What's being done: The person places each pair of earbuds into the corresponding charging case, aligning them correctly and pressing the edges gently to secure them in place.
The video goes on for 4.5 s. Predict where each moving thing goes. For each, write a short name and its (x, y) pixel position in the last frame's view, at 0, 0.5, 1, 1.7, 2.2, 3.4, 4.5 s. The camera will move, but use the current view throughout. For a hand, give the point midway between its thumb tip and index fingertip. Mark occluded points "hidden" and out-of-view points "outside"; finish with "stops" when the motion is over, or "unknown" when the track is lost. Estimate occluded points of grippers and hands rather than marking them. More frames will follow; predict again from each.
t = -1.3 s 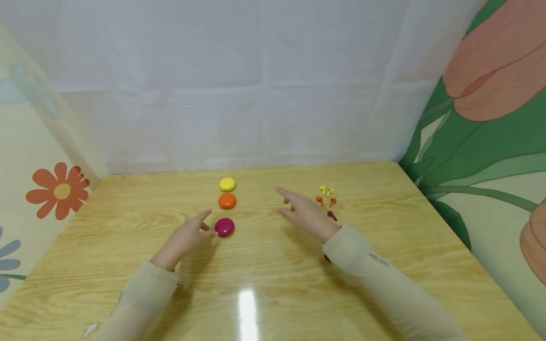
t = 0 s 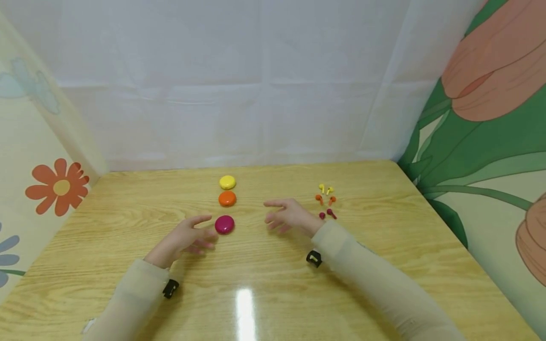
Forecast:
left hand: (214, 226) (214, 226) (215, 225) (217, 226) (218, 226) (220, 227) (228, 222)
right hand: (270, 212) (261, 215) (252, 218) (245, 219) (240, 222) (234, 224) (241, 221)

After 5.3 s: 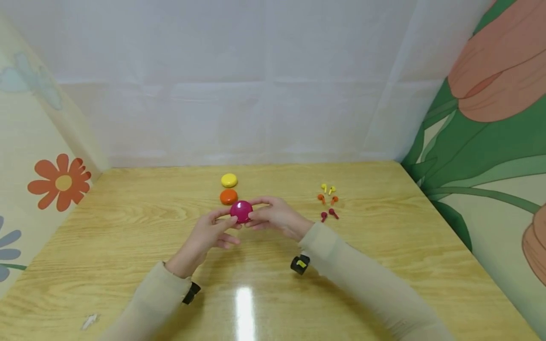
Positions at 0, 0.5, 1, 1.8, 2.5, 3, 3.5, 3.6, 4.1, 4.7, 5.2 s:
magenta earbud charging case: (241, 211) (244, 208) (247, 205) (253, 199) (257, 196) (260, 195) stops
left hand: (239, 215) (243, 211) (245, 208) (253, 205) (259, 200) (262, 198) (265, 197) stops
right hand: (250, 211) (254, 207) (258, 204) (264, 198) (268, 195) (269, 191) stops

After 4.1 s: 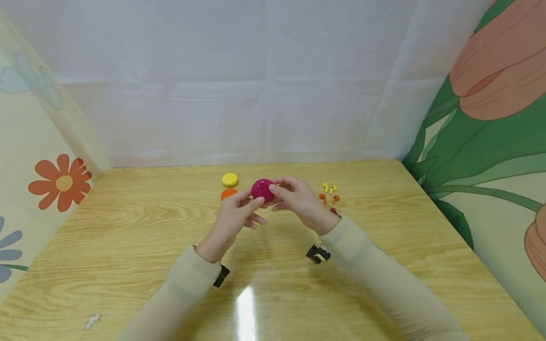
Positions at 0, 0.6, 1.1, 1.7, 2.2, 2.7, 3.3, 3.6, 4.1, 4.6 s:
right hand: (272, 187) (272, 187) (272, 187) (274, 187) (275, 185) (300, 183) (318, 184) (324, 187) (334, 193) (341, 201)

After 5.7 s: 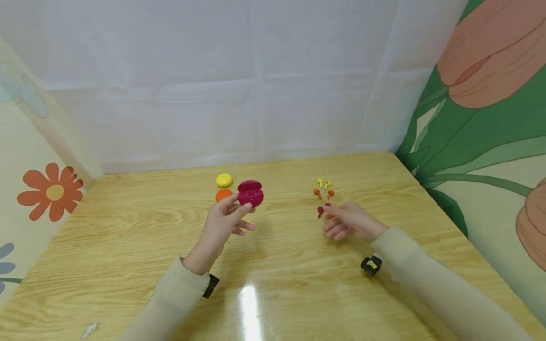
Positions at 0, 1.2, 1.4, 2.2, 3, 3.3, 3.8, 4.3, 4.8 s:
magenta earbud: (320, 211) (320, 210) (320, 210) (322, 206) (318, 198) (316, 195) (308, 192) (297, 189) (288, 190)
left hand: (250, 200) (249, 200) (249, 200) (250, 202) (251, 203) (252, 202) (254, 201) (257, 201) (261, 203)
right hand: (329, 215) (323, 218) (324, 218) (325, 216) (322, 207) (320, 205) (312, 202) (301, 200) (293, 200)

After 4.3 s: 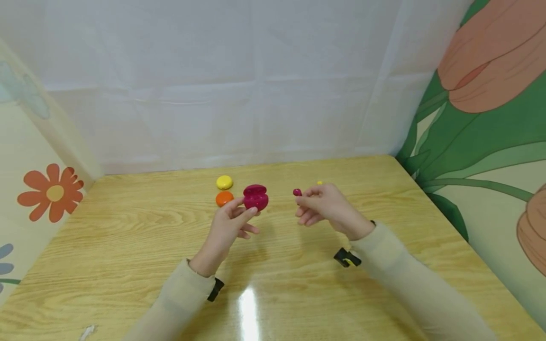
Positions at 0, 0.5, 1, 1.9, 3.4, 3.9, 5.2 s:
magenta earbud: (298, 192) (289, 193) (281, 193) (270, 192) (259, 198) (258, 199) (255, 200)
left hand: (257, 203) (261, 205) (264, 206) (266, 207) (267, 208) (266, 209) (262, 207)
right hand: (301, 203) (293, 203) (285, 203) (273, 201) (267, 206) (265, 207) (278, 190)

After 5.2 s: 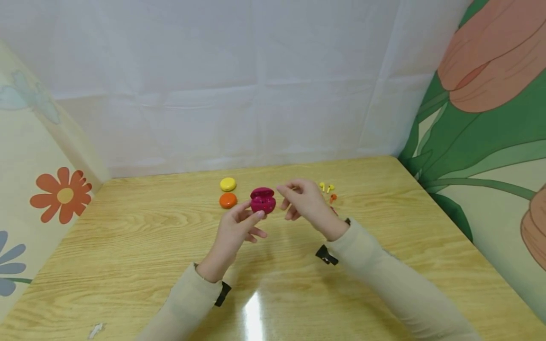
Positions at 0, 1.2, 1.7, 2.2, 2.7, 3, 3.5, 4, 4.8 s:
right hand: (281, 191) (319, 195) (328, 196) (333, 197) (335, 203) (337, 204) (340, 207) (342, 208) (338, 211)

